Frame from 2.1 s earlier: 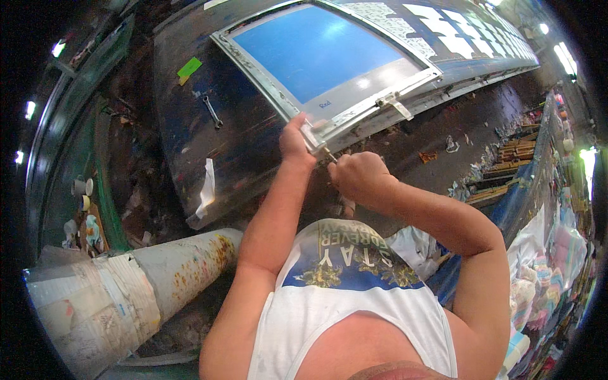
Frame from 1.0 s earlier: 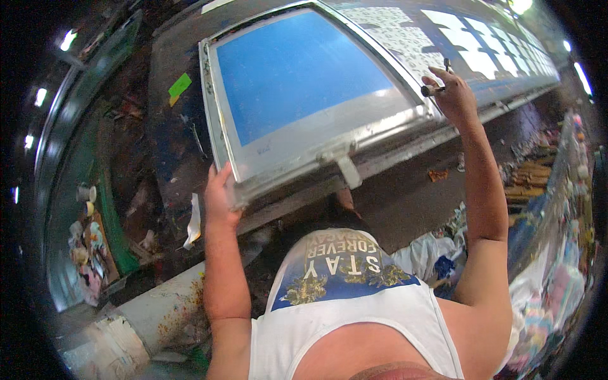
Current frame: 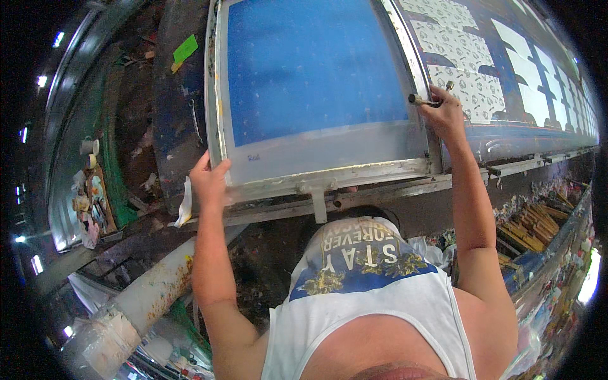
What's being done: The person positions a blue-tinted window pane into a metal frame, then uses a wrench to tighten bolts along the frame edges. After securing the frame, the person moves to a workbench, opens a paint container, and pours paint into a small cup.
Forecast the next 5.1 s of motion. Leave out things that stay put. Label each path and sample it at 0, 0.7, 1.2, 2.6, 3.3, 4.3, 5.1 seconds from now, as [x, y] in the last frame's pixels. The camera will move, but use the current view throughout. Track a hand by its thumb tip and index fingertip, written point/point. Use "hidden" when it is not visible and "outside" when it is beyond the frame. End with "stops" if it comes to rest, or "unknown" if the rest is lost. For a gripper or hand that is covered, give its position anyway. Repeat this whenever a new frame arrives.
metal frame with blue screen: [318, 76] [315, 81] [321, 85] [314, 85] [298, 88] [318, 91] [247, 151]
three-way socket wrench: [434, 101] [434, 107] [433, 108] [445, 139] [451, 180] [441, 272] [245, 289]
left hand: [229, 161]/[218, 147] [240, 168]/[223, 155] [240, 168]/[225, 155] [238, 153]/[222, 142] [240, 170]/[217, 150] [223, 172]/[206, 144] [193, 191]/[197, 155]
right hand: [420, 104]/[429, 88] [420, 110]/[429, 94] [417, 111]/[427, 96] [429, 131]/[436, 118] [446, 164]/[461, 149] [440, 262]/[457, 247] [227, 283]/[226, 256]

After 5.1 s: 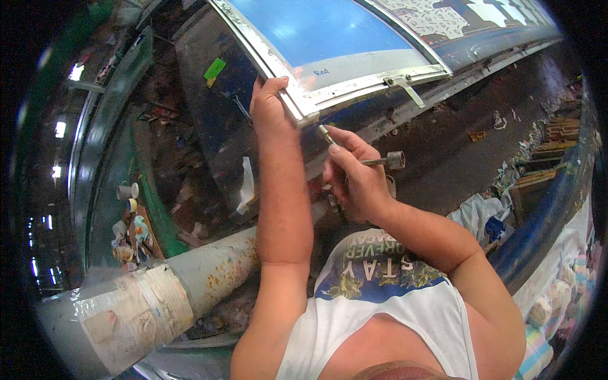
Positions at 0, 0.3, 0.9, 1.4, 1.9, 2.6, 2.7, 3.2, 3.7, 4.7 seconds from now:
metal frame with blue screen: [323, 33] [315, 36] [306, 37] [302, 39] [303, 37] [304, 49] [303, 49] [327, 45] [335, 34] [335, 42]
three-way socket wrench: [351, 163] [345, 160] [342, 162] [347, 160] [345, 160] [397, 198] [406, 198] [463, 72] [425, 35] [420, 39]
left hand: [281, 79]/[278, 63] [282, 82]/[275, 63] [295, 91]/[268, 63] [299, 97]/[269, 68] [303, 92]/[271, 64] [284, 107]/[273, 89] [279, 109]/[271, 95] [284, 120]/[273, 110] [285, 104]/[269, 105] [290, 102]/[276, 102]
right hand: [332, 146]/[322, 131] [326, 141]/[316, 129] [319, 145]/[315, 126] [337, 154]/[324, 129] [336, 153]/[324, 132] [390, 205]/[375, 185] [399, 200]/[385, 183] [452, 66]/[445, 52] [412, 33]/[413, 25] [414, 41]/[411, 32]

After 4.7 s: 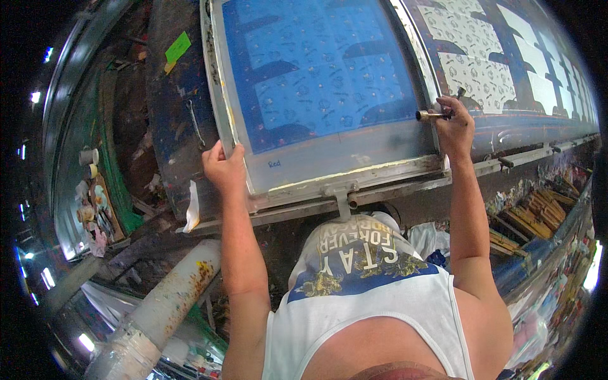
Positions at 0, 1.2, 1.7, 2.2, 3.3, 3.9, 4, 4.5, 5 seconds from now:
metal frame with blue screen: [321, 76] [318, 51] [464, 29] [498, 57] [502, 66] [513, 68] [499, 67] [503, 73] [513, 90]
three-way socket wrench: [445, 114] [443, 100] [529, 94] [544, 108] [545, 110] [561, 121] [564, 133] [539, 215] [482, 211]
left hand: [239, 147]/[223, 140] [220, 136]/[206, 126] [369, 78]/[343, 59] [447, 90]/[430, 72] [459, 94]/[444, 79] [468, 104]/[455, 81] [466, 107]/[455, 82] [462, 129]/[461, 97] [471, 129]/[471, 100]
right hand: [435, 112]/[440, 98] [436, 100]/[440, 93] [526, 93]/[527, 89] [540, 106]/[541, 103] [541, 109]/[542, 106] [556, 114]/[560, 110] [561, 124]/[564, 119] [534, 198]/[537, 186] [477, 208]/[472, 204]

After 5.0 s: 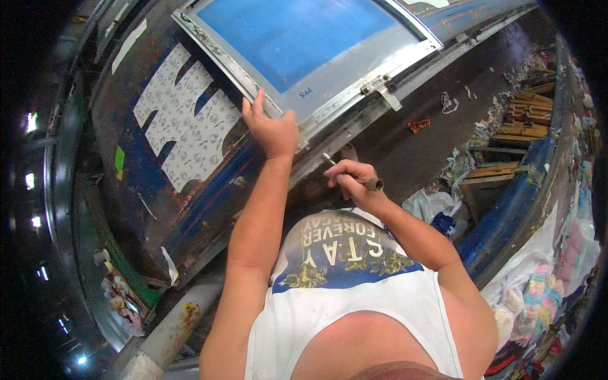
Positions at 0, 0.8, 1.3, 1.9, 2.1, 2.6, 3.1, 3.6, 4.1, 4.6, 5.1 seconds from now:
metal frame with blue screen: [302, 36] [304, 41] [292, 38] [282, 32] [285, 30] [285, 32] [277, 37] [283, 37] [287, 37] [299, 30] [284, 36]
three-way socket wrench: [349, 177] [333, 175] [326, 177] [326, 176] [330, 173] [329, 176] [320, 183] [329, 179] [330, 180] [355, 192] [421, 148]
left hand: [284, 111]/[262, 90] [283, 106]/[261, 83] [280, 109]/[266, 88] [277, 110]/[265, 92] [282, 106]/[267, 89] [279, 109]/[271, 94] [274, 111]/[265, 96] [278, 108]/[270, 95] [279, 108]/[272, 96] [283, 103]/[274, 91] [275, 116]/[264, 101]
right hand: [338, 178]/[328, 177] [326, 165]/[317, 160] [319, 176]/[306, 174] [319, 179]/[323, 176] [323, 177]/[326, 175] [323, 174]/[322, 169] [338, 186]/[327, 158] [323, 184]/[324, 164] [322, 184]/[324, 178] [356, 196]/[357, 194] [413, 141]/[410, 131]

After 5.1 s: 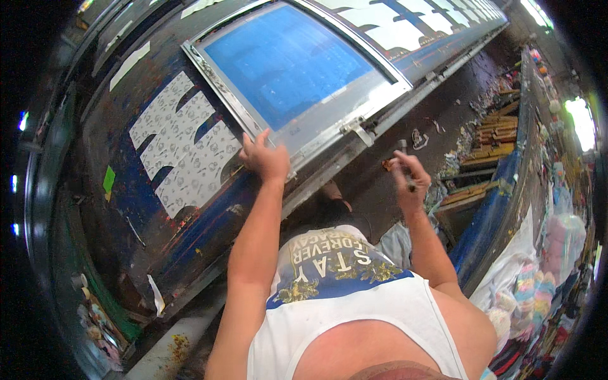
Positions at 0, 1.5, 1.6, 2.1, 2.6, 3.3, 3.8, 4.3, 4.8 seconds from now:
metal frame with blue screen: [290, 74] [296, 93] [297, 91] [297, 95] [302, 93] [303, 93] [297, 86] [296, 79] [296, 79]
three-way socket wrench: [405, 167] [396, 45] [400, 45] [398, 46] [412, 54] [408, 56] [430, 60] [451, 92] [443, 96]
left hand: [277, 145]/[267, 131] [272, 131]/[269, 132] [276, 128]/[274, 130] [279, 126]/[269, 123] [280, 128]/[258, 124] [280, 132]/[263, 125] [276, 126]/[260, 117] [286, 107]/[275, 96] [385, 74]/[385, 69]
right hand: [397, 163]/[395, 154] [389, 48]/[382, 43] [393, 47]/[385, 42] [391, 48]/[383, 42] [405, 55]/[396, 46] [402, 58]/[392, 49] [421, 55]/[429, 40] [443, 86]/[449, 75] [437, 91]/[434, 81]

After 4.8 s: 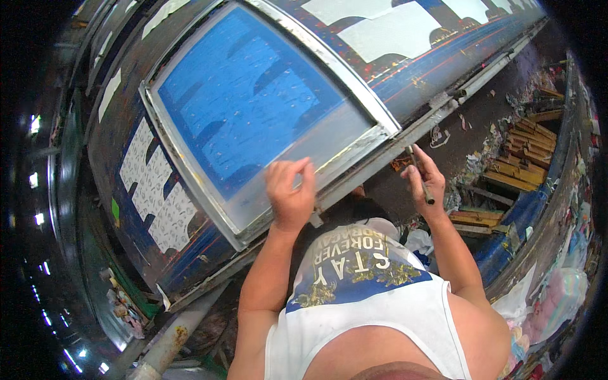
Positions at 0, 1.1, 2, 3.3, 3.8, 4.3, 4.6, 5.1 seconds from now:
metal frame with blue screen: [255, 109] [245, 105] [248, 99] [249, 98] [252, 93] [246, 104] [251, 112] [258, 113]
three-way socket wrench: [420, 176] [433, 160] [430, 159] [430, 161] [433, 181] [451, 180] [455, 165] [401, 94]
left hand: [308, 168]/[306, 161] [388, 136]/[382, 119] [395, 135]/[391, 117] [395, 141]/[392, 122] [398, 135]/[394, 114] [389, 146]/[384, 127] [388, 156]/[379, 135] [196, 195]/[181, 195]
right hand: [412, 167]/[414, 145] [428, 150]/[420, 139] [426, 146]/[414, 137] [420, 160]/[416, 135] [424, 172]/[424, 154] [442, 176]/[442, 160] [445, 155]/[447, 138] [395, 92]/[381, 77]

